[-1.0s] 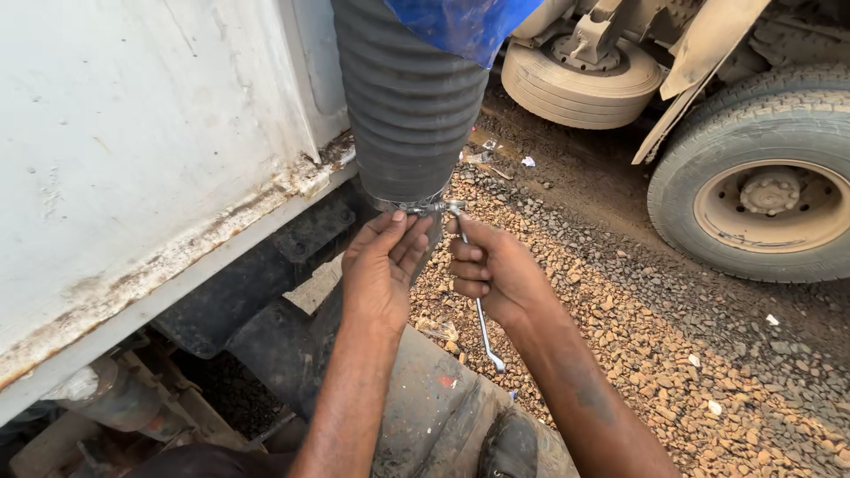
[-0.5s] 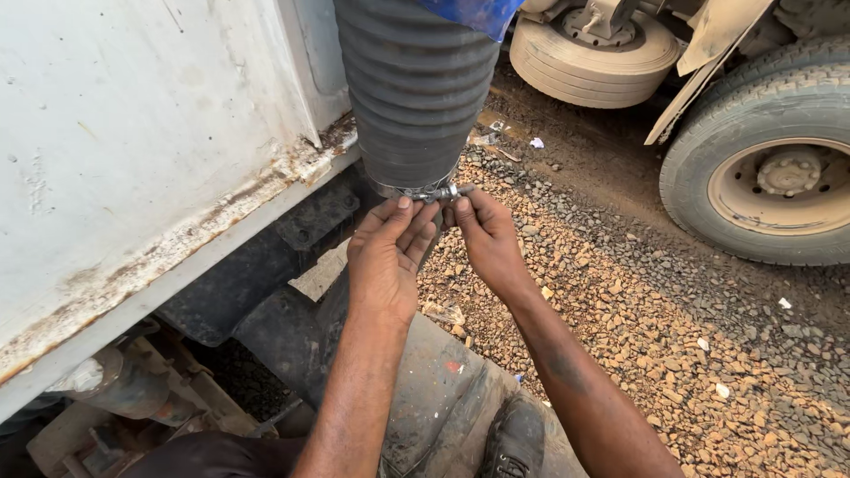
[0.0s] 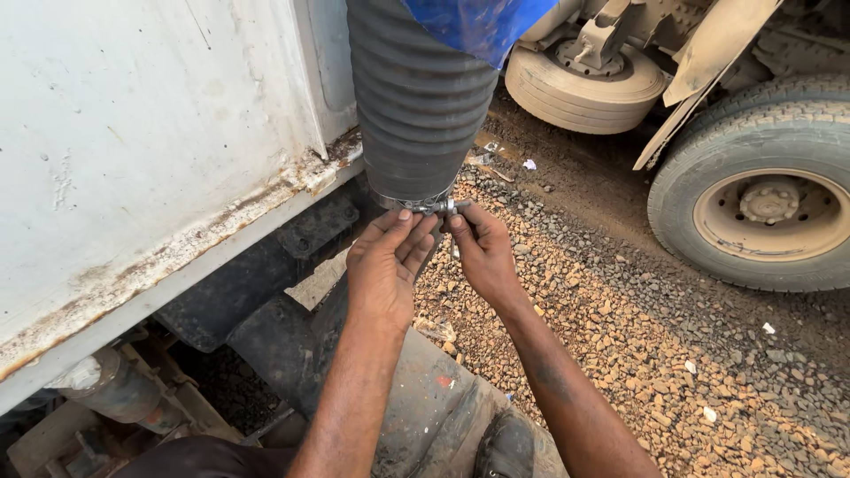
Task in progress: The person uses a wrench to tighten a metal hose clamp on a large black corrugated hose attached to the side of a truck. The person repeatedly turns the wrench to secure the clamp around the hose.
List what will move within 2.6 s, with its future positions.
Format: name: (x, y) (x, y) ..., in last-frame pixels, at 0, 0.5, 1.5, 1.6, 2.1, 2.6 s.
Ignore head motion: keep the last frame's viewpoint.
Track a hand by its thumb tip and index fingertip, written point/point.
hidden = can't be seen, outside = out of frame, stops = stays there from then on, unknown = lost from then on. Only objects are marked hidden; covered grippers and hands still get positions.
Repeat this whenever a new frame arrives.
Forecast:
silver metal wrench: (449, 223) (479, 286) (453, 251) (452, 251) (480, 285) (451, 219)
right hand: (450, 217)/(441, 221) (461, 219)/(445, 232) (453, 217)/(441, 228) (452, 216)/(440, 230) (469, 219)/(452, 230) (454, 213)/(441, 219)

